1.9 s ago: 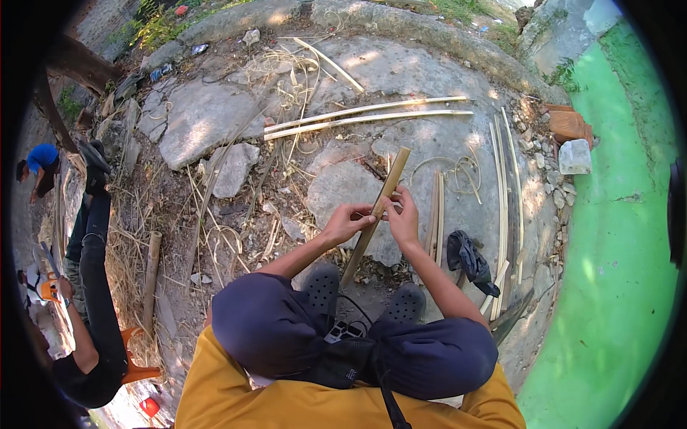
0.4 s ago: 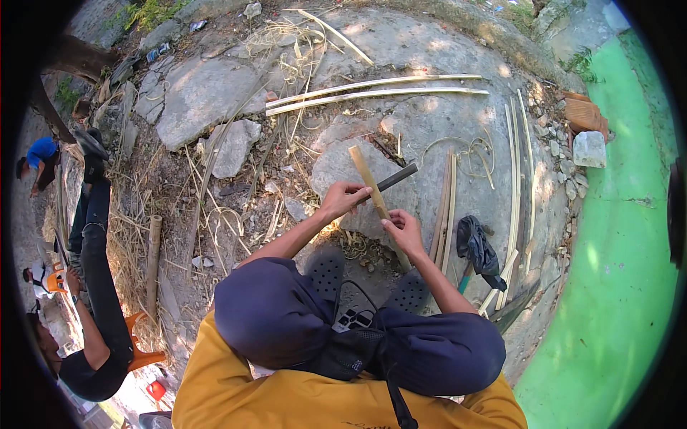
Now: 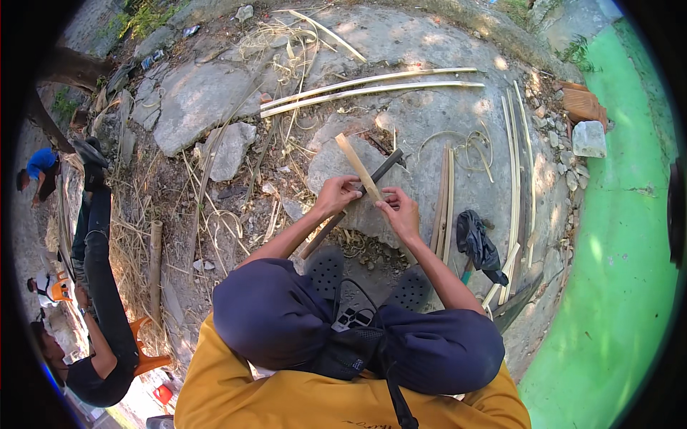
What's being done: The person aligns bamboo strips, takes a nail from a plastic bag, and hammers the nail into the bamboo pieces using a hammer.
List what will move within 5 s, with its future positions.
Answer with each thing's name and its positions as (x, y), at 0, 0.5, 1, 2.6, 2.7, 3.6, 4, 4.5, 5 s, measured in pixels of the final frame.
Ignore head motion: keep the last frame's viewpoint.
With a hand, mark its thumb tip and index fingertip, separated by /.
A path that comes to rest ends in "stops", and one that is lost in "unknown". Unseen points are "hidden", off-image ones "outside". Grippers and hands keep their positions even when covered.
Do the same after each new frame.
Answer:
dark bamboo strip: (352, 201) (350, 195) (357, 186) stops
left hand: (360, 191)/(359, 178) (342, 210)/(336, 194) (339, 200)/(333, 186) (296, 225)/(301, 224) stops
right hand: (377, 202)/(383, 191) (383, 216)/(387, 201) (393, 213)/(399, 199) (409, 250)/(412, 242) (408, 250)/(411, 241) (409, 254)/(410, 244) stops

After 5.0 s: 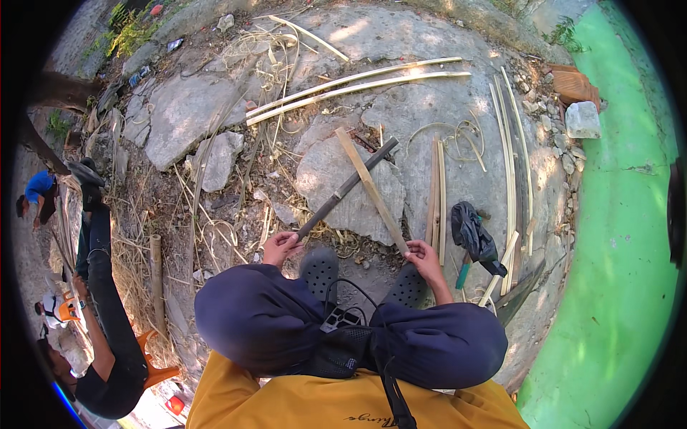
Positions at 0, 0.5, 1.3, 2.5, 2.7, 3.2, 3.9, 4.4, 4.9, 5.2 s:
light tan bamboo strip: (372, 191) (373, 190) (373, 191) (373, 190) (375, 190) (373, 189) (361, 183) (357, 181) (362, 182) (371, 183)
dark bamboo strip: (346, 188) (346, 187) (345, 188) (346, 189) (347, 188) (348, 186) (349, 185) (348, 184) (354, 188) (364, 188)
left hand: (294, 233)/(295, 231) (293, 232)/(295, 231) (288, 231)/(294, 231) (291, 228)/(294, 232) (290, 207)/(285, 207) (345, 203)/(340, 186) (345, 196)/(344, 181) (314, 190)/(306, 181) (327, 222)/(326, 216) (354, 219)/(354, 215)
right hand: (406, 252)/(406, 241) (406, 252)/(407, 241) (412, 251)/(406, 241) (410, 246)/(409, 239) (417, 232)/(418, 228) (389, 221)/(397, 207) (374, 212)/(380, 198) (381, 208)/(389, 192) (373, 217)/(381, 208) (367, 209)/(368, 208)

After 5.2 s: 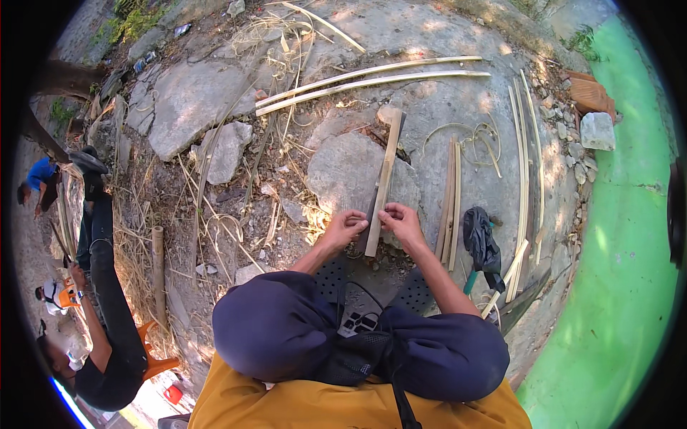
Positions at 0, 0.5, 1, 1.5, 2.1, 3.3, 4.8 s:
light tan bamboo strip: (384, 182) (385, 181) (384, 179) (384, 179) (394, 176) (402, 174) (426, 186)
dark bamboo strip: (377, 187) (379, 181) hidden hidden hidden hidden (428, 179)
left hand: (365, 219)/(365, 214) (367, 223)/(371, 218) (367, 222)/(378, 217) (371, 226)/(376, 218) (374, 232)/(379, 225) (384, 224)/(383, 232) (401, 198)/(402, 193)
right hand: (380, 210)/(380, 207) (379, 211)/(386, 202) (377, 211)/(387, 192) (372, 214)/(387, 192) (388, 178)/(394, 175) (390, 184)/(400, 175) (454, 185)/(444, 147)

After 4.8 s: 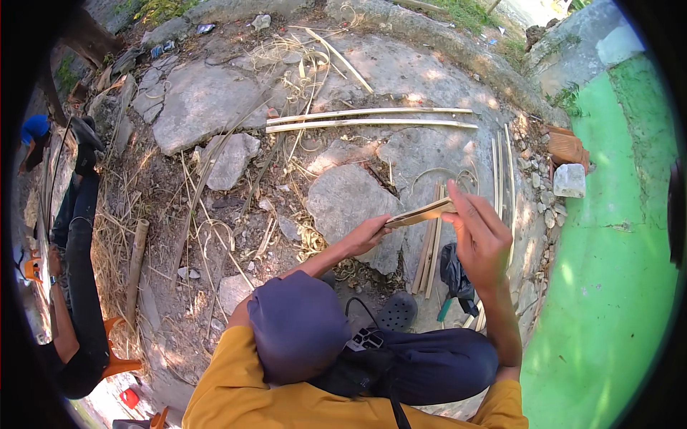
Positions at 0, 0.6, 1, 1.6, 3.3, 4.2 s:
left hand: (390, 228)/(391, 223) (397, 227)/(402, 205) (404, 224)/(410, 209) (406, 222)/(413, 213) stops
right hand: (452, 212)/(451, 181) (458, 206)/(454, 179) (458, 205)/(457, 181) (460, 205)/(458, 181) (465, 203)/(464, 181) (465, 204)/(465, 181)

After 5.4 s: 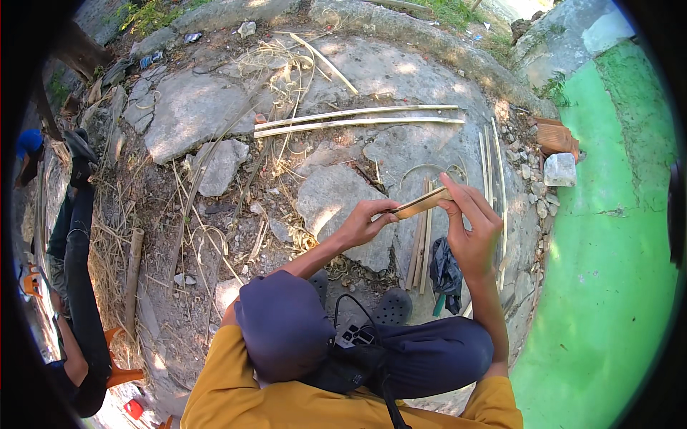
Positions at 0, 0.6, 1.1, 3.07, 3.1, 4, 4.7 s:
light tan bamboo strip: (414, 208) (414, 206) (424, 210) (383, 253) (382, 253) (351, 237) (353, 233)
left hand: (395, 216)/(402, 207) (396, 216)/(401, 206) (403, 214)/(407, 205) (365, 244)/(366, 235) (365, 245)/(365, 236) (350, 236)/(345, 225) (321, 227)/(324, 223)
right hand: (448, 196)/(446, 172) (447, 193)/(446, 171) (499, 195)/(505, 176) (429, 258)/(429, 266) (426, 253)/(422, 272) (390, 241)/(396, 245) (380, 235)/(391, 236)

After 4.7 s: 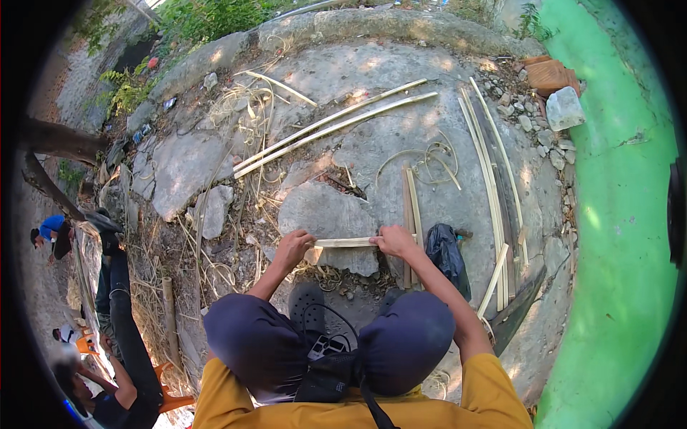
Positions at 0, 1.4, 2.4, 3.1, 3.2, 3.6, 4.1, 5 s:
light tan bamboo strip: (343, 242) (353, 249) (366, 248) (353, 245) (348, 244) (359, 239) (368, 241) (383, 244)
left hand: (311, 243)/(313, 239) (343, 250)/(345, 239) (349, 249)/(348, 242) (345, 242)/(345, 235) (343, 235)/(341, 227) (335, 223)/(332, 214) (352, 240)/(352, 231) (378, 246)/(381, 237)
right hand: (371, 237)/(386, 236) (375, 246)/(387, 243) (480, 248)/(480, 246) (386, 240)/(391, 239) (384, 241)/(389, 239) (402, 234)/(407, 234) (405, 236)/(410, 235) (400, 270)/(400, 266)

